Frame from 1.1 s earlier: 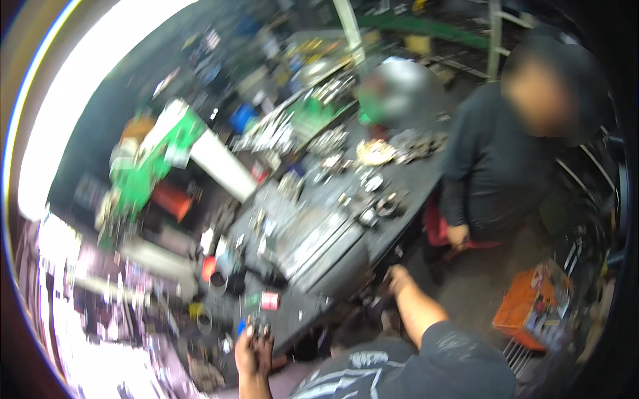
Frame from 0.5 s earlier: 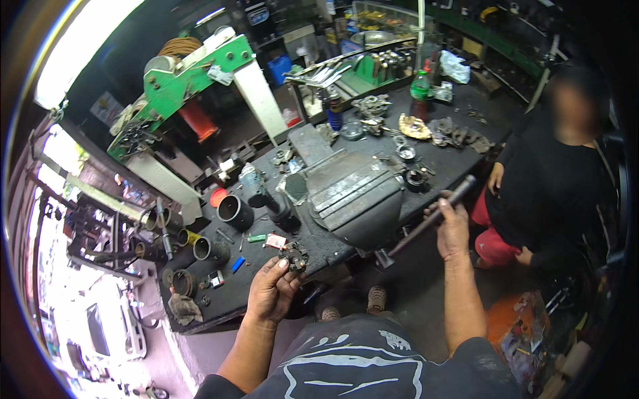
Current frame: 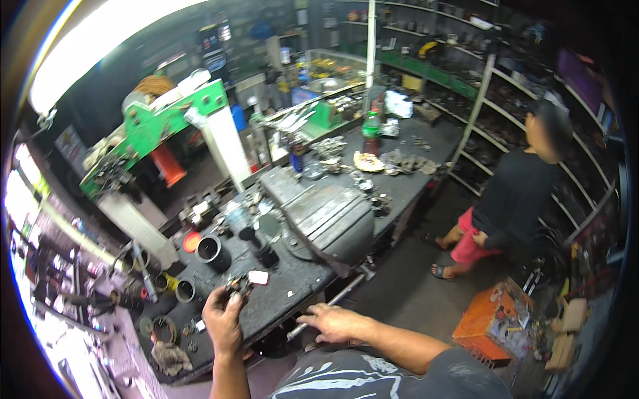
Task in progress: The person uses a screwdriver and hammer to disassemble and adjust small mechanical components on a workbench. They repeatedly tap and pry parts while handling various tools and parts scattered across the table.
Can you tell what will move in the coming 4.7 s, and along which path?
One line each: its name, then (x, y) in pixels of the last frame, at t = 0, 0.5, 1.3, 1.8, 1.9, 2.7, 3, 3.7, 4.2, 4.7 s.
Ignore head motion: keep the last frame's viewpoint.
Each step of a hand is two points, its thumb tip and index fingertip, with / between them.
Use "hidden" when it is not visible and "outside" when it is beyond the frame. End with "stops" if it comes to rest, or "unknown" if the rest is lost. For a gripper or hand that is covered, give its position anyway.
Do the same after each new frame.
small round metal brush holder: (238, 287) (254, 327) (413, 230) (425, 185) (419, 179) (429, 213) (427, 219) (382, 266) (301, 271) (294, 242)
steel bench vise handle: (332, 301) (349, 310) hidden hidden hidden (363, 278) (363, 278) (363, 278) (363, 278) (370, 278)
left hand: (237, 296)/(234, 287) (251, 332)/(248, 326) (402, 240)/(395, 237) (418, 196)/(415, 198) (415, 190)/(411, 192) (425, 230)/(414, 231) (426, 233)/(414, 233) (375, 284)/(357, 280) (299, 282)/(287, 281) (293, 258)/(284, 251)
right hand: (318, 336)/(300, 316) (354, 325)/(345, 303) (442, 269)/(439, 253) (445, 208)/(442, 192) (433, 192)/(430, 175) (405, 180)/(403, 163) (429, 231)/(414, 233) (381, 275)/(371, 270) (377, 204)/(372, 194) (373, 273)/(375, 262)

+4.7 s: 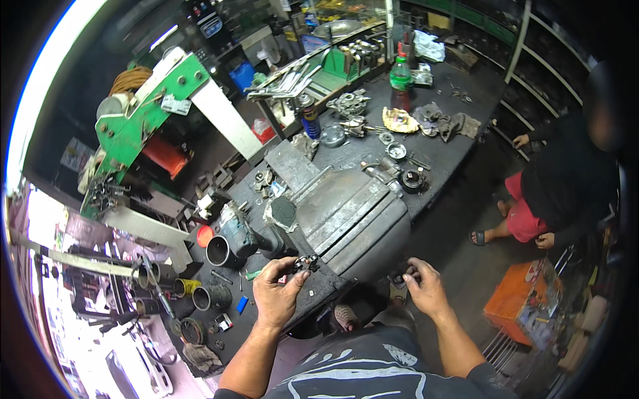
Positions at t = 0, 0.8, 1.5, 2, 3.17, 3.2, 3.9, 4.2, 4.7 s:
steel bench vise handle: (403, 277) (381, 292) (365, 310) (394, 280) (382, 321) (384, 319) (394, 297) (391, 297) hidden
left hand: (309, 274)/(297, 263) (299, 279)/(288, 269) (308, 270)/(299, 259) (310, 269)/(300, 260) (382, 357)/(378, 324) (386, 352)/(384, 324) (411, 311)/(408, 297) (408, 293)/(399, 286) (307, 275)/(296, 268)
right hand: (408, 276)/(411, 261) (375, 293)/(381, 275) (372, 326)/(357, 304) (388, 289)/(384, 276) (398, 283)/(382, 297) (399, 282)/(382, 298) (428, 263)/(426, 264) (423, 262)/(418, 260) (334, 268)/(328, 260)

